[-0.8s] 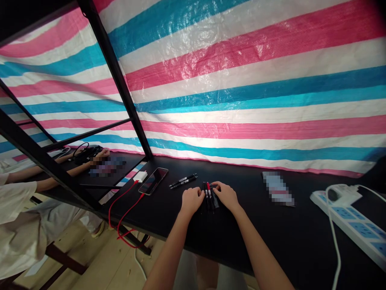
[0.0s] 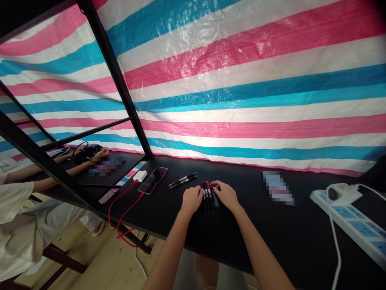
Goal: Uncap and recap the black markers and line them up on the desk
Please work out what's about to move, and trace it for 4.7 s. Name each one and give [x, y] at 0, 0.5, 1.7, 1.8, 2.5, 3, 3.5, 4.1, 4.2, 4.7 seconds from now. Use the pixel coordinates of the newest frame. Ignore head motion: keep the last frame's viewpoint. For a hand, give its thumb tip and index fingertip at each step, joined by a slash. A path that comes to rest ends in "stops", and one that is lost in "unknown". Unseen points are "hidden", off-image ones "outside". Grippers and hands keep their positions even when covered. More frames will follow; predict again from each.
black marker: [185, 182] [186, 183] [199, 186] [199, 186] [197, 194] [201, 199] stops
thin ink refill: hidden hidden [223, 176] [224, 177] [225, 195] hidden hidden hidden hidden hidden
left hand: [202, 190]/[200, 194] [191, 186]/[190, 181] [203, 185]/[202, 184] [202, 185]/[202, 184] [198, 190]/[195, 196] [202, 193]/[198, 200] [202, 192]/[198, 198] [203, 191]/[198, 197] [203, 191]/[198, 197] [196, 185]/[192, 189]
right hand: [215, 188]/[212, 185] [216, 187]/[212, 185] [237, 171]/[231, 175] [240, 171]/[233, 175] [220, 181]/[217, 181] [217, 186]/[215, 183] stops

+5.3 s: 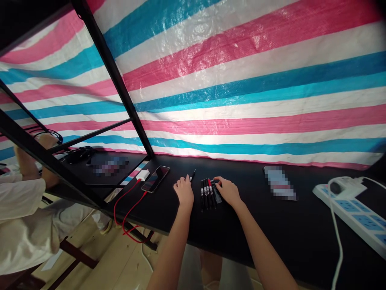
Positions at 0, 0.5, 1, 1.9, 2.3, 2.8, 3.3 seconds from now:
black marker: [190, 180] [197, 176] [201, 180] [195, 186] [200, 194] stops
thin ink refill: hidden hidden hidden [232, 182] [224, 187] hidden hidden
left hand: [189, 183]/[189, 177] [195, 180]/[195, 177] [203, 183]/[204, 180] [196, 185]/[195, 191] [200, 190]/[196, 196] [199, 189]/[197, 196] [200, 187]/[197, 196]
right hand: [218, 184]/[215, 179] [215, 178]/[215, 169] [216, 176]/[211, 173] [230, 170]/[227, 175] [222, 177]/[222, 179] [218, 184]/[215, 182] [220, 182]/[217, 179]

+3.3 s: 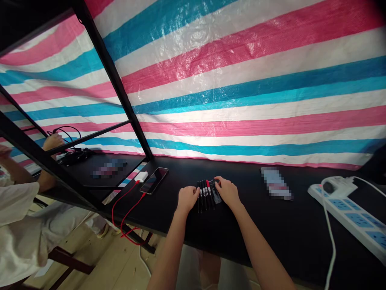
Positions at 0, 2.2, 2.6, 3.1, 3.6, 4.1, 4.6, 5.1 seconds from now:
black marker: [198, 197] [196, 198] [192, 191] [183, 174] [192, 177] [197, 177] [190, 171] [185, 177]
thin ink refill: hidden hidden [218, 192] [221, 178] [212, 171] hidden hidden hidden
left hand: [198, 188]/[196, 197] [196, 191]/[193, 195] [193, 188]/[192, 189] [185, 172]/[186, 173] [194, 177]/[195, 177] [195, 178]/[196, 179] [189, 174]/[189, 173] [187, 177]/[186, 178]
right hand: [217, 183]/[214, 180] [186, 250]/[181, 260] [217, 187]/[219, 187] [221, 179]/[222, 181] [219, 169]/[215, 170] [215, 172]/[210, 172] [214, 181]/[218, 185] [214, 187]/[217, 186]

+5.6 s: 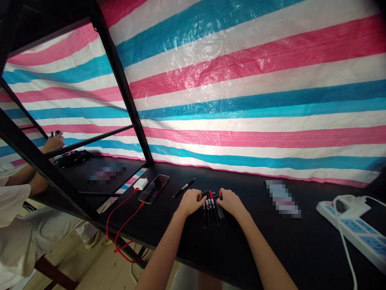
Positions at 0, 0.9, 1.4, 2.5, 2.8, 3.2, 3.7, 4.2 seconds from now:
black marker: [204, 208] [195, 194] [198, 189] [201, 190] [192, 185] [186, 186] stops
thin ink refill: hidden [220, 198] [219, 184] hidden hidden hidden hidden hidden
left hand: [205, 198]/[199, 202] [196, 193]/[194, 195] [201, 190]/[202, 188] [202, 191]/[203, 190] [195, 186]/[195, 184] [187, 187]/[188, 184] [204, 195]/[200, 196] [208, 202]/[200, 201]
right hand: [220, 199]/[221, 198] [223, 197]/[223, 195] [225, 182]/[221, 182] [216, 186]/[214, 191] [222, 184]/[221, 194] [220, 188]/[220, 197] [218, 197]/[220, 197] [221, 197]/[222, 196]

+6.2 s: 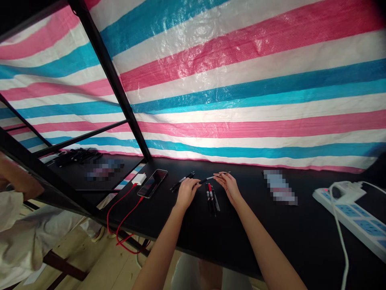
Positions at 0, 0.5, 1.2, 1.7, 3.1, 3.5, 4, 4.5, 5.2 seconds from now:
black marker: [197, 184] [196, 181] [187, 181] stops
black marker: [209, 199] [209, 199] [209, 199] [209, 199] [198, 184] [197, 184] [198, 184] [198, 182] [193, 180]
thin ink refill: hidden hidden hidden [216, 201] [218, 177] [218, 176] [219, 177] hidden hidden
left hand: [200, 185]/[202, 182] [197, 182]/[197, 180] [188, 182]/[187, 181] [191, 182]/[190, 183] [200, 186]/[201, 183] [200, 186]/[201, 183] [200, 185]/[201, 183] [198, 183]/[199, 182] [195, 181]/[195, 179]
right hand: [222, 173]/[221, 174] [215, 179]/[212, 176] [215, 182]/[211, 181] [214, 189]/[218, 189] [223, 173]/[220, 174] [225, 174]/[221, 174] [225, 174]/[222, 175] [212, 180]/[210, 175] [210, 184]/[206, 182]

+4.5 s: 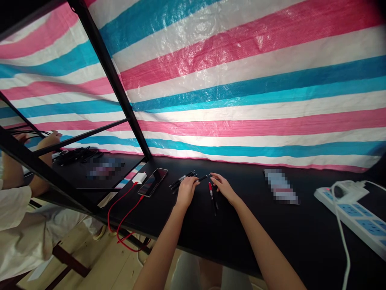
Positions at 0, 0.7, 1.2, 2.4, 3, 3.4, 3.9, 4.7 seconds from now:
black marker: [198, 180] [193, 179] [188, 182] [185, 183] stops
red marker: [212, 197] [212, 197] [212, 197] [205, 193] [203, 186] stops
thin ink refill: [217, 203] [217, 203] [217, 203] hidden [219, 188] [220, 174] [223, 172] [224, 171]
left hand: [198, 182]/[200, 181] [195, 180]/[195, 178] [191, 182]/[190, 181] [207, 194]/[202, 195] [206, 185]/[205, 188] stops
right hand: [212, 179]/[210, 174] [211, 183]/[207, 181] [210, 183]/[206, 181] [217, 186]/[216, 186] [218, 180]/[218, 183] [225, 171]/[222, 171] [230, 169]/[227, 169] [232, 168]/[229, 169]

